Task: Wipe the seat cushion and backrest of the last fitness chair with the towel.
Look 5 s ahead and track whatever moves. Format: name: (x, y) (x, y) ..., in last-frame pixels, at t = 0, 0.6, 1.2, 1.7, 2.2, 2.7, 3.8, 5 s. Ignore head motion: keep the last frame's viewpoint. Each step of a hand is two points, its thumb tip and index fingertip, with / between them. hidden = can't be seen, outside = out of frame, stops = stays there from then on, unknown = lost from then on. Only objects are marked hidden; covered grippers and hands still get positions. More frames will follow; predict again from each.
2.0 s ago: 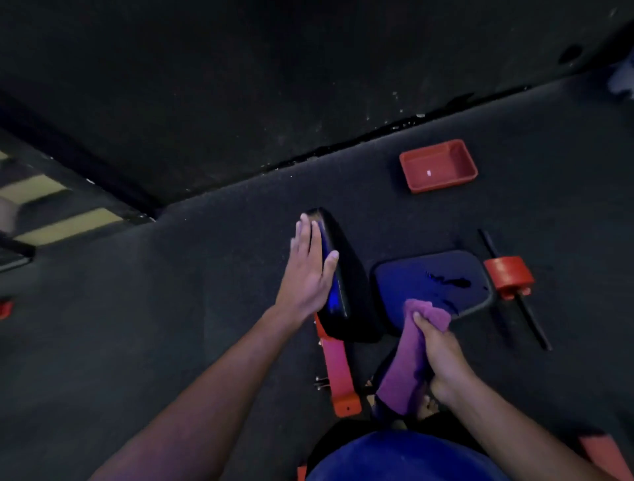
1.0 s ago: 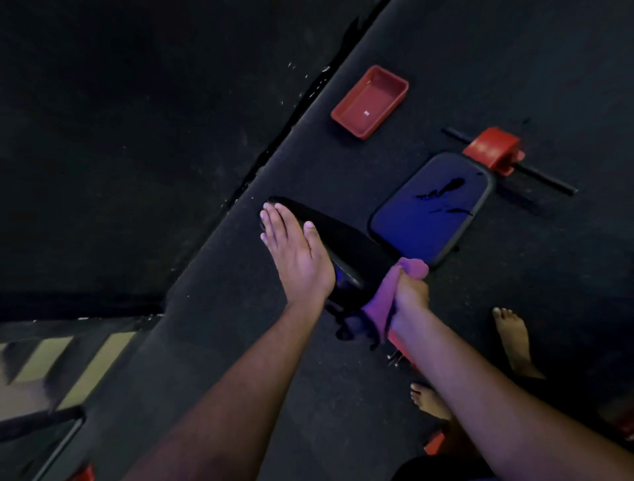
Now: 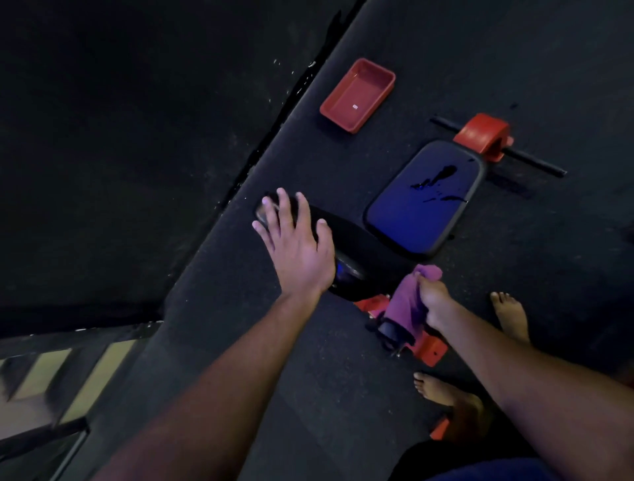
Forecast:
purple towel: (406, 305) (411, 289) (410, 296) (415, 294) (412, 221) (267, 180) (280, 184) (313, 197)
left hand: (325, 221)/(311, 194) (359, 274)/(369, 249) (357, 276)/(367, 250) (357, 268)/(366, 247) (323, 233)/(323, 216) (302, 221)/(271, 202) (289, 215)/(261, 201) (277, 196)/(259, 189)
right hand: (417, 271)/(411, 282) (412, 260)/(412, 269) (414, 266)/(413, 275) (412, 259)/(414, 265) (370, 188)/(367, 174) (259, 190)/(238, 190) (264, 193)/(261, 198) (290, 208)/(293, 213)

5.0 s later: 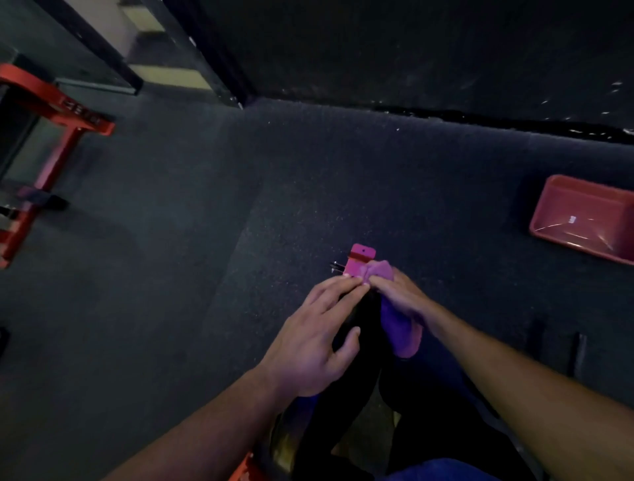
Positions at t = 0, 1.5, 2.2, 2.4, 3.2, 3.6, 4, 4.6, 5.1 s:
purple towel: (393, 309) (404, 314) (419, 387) (393, 447) (350, 441) (375, 354) (360, 477) (358, 474) (351, 455)
left hand: (358, 326)/(364, 283) (351, 315)/(356, 282) (332, 309)/(336, 276) (322, 337)/(322, 293) (321, 349)/(323, 303) (321, 347)/(326, 304) (324, 351)/(326, 305) (335, 403)/(347, 347) (339, 438)/(345, 408)
right hand: (371, 283)/(366, 288) (385, 295)/(381, 293) (427, 358)/(419, 335) (402, 431)/(395, 396) (331, 472)/(349, 450) (370, 327)/(375, 309) (373, 430)/(372, 418) (390, 445)/(391, 424) (367, 424)/(378, 388)

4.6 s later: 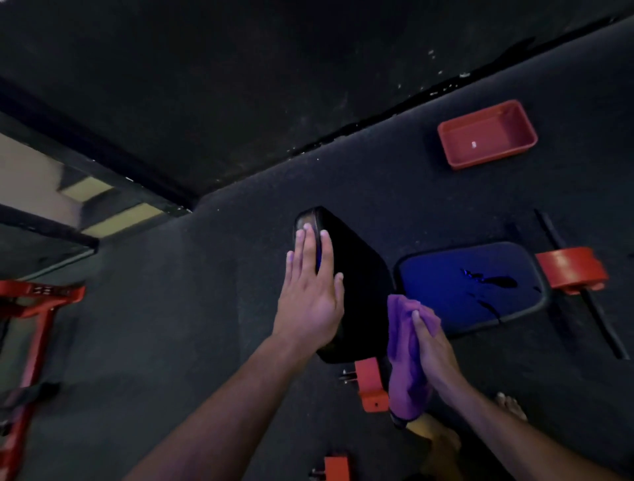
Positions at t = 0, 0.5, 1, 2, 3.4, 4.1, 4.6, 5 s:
purple towel: (408, 357) (396, 350) (406, 344) (380, 266) (399, 316) (403, 326) (427, 329) (528, 360)
left hand: (337, 273)/(322, 232) (358, 304)/(358, 296) (351, 303)/(356, 297) (353, 300)/(359, 293) (359, 305)/(354, 293) (351, 312)/(356, 299) (354, 306)/(352, 301) (371, 309)/(360, 291)
right hand: (414, 313)/(409, 305) (389, 312)/(388, 294) (397, 304)/(393, 304) (367, 234)/(365, 229) (387, 294)/(388, 276) (391, 301)/(392, 290) (403, 310)/(398, 311) (486, 316)/(480, 303)

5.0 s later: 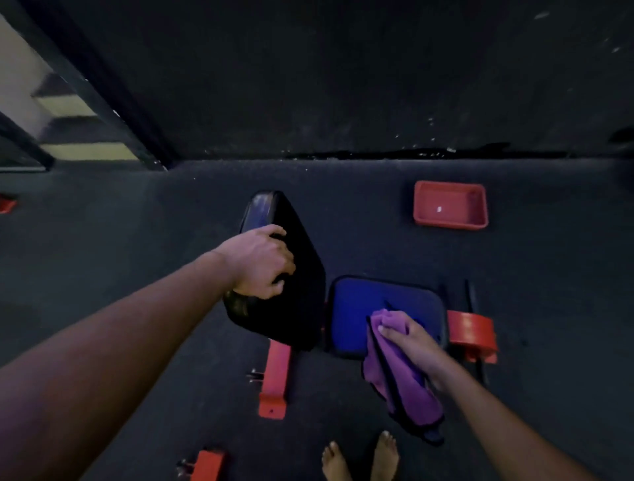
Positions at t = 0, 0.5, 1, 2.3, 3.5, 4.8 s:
purple towel: (401, 375) (505, 422) (461, 318) (446, 312) (444, 339) (411, 294)
left hand: (289, 287)/(288, 274) (370, 364)/(355, 343) (413, 333)/(388, 315) (400, 329)/(381, 305) (387, 319)/(378, 304) (364, 326)/(349, 311)
right hand: (383, 330)/(383, 319) (464, 378)/(462, 356) (443, 328)/(435, 306) (429, 297)/(428, 288) (444, 352)/(431, 337) (389, 306)/(376, 297)

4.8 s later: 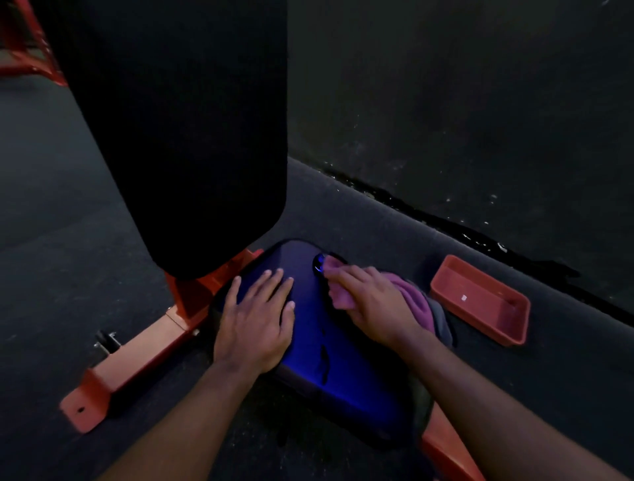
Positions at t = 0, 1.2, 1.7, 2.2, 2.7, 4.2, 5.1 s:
purple towel: (391, 300) (342, 299) (401, 344) (409, 346) (374, 393) (282, 308) (261, 280)
left hand: (285, 301)/(278, 275) (254, 302)/(243, 272) (266, 299)/(258, 266) (275, 300)/(265, 269) (278, 295)/(267, 259) (375, 424)/(367, 369) (374, 421)/(370, 375)
right hand: (345, 302)/(333, 275) (303, 319)/(291, 291) (347, 339)/(346, 311) (349, 329)/(359, 306) (326, 449)/(310, 390) (259, 351)/(227, 333) (211, 308)/(204, 287)

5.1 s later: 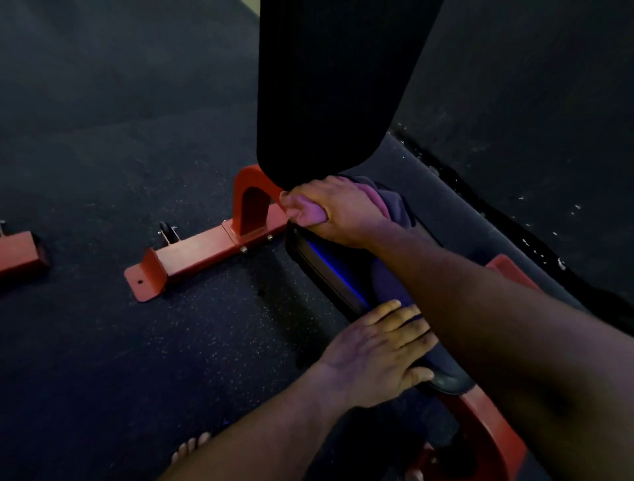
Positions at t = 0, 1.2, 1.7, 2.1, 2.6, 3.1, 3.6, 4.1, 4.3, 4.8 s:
purple towel: (347, 206) (436, 406) (471, 368) (508, 356) (467, 418) (472, 401) (507, 317) (476, 272) (511, 320) (474, 239)
left hand: (425, 364)/(428, 325) (422, 351)/(428, 315) (454, 314)/(434, 294) (447, 291)/(434, 256) (442, 289)/(431, 259) (437, 285)/(432, 257) (412, 250)/(400, 223) (399, 240)/(398, 214) stops
right hand: (296, 218)/(290, 198) (471, 359)/(482, 357) (500, 328)/(510, 329) (487, 291)/(485, 292) (484, 356)/(499, 353) (485, 352)/(503, 348) (475, 270)/(470, 268) (446, 245)/(441, 241) (474, 279)/(468, 275) (439, 205)/(434, 206)

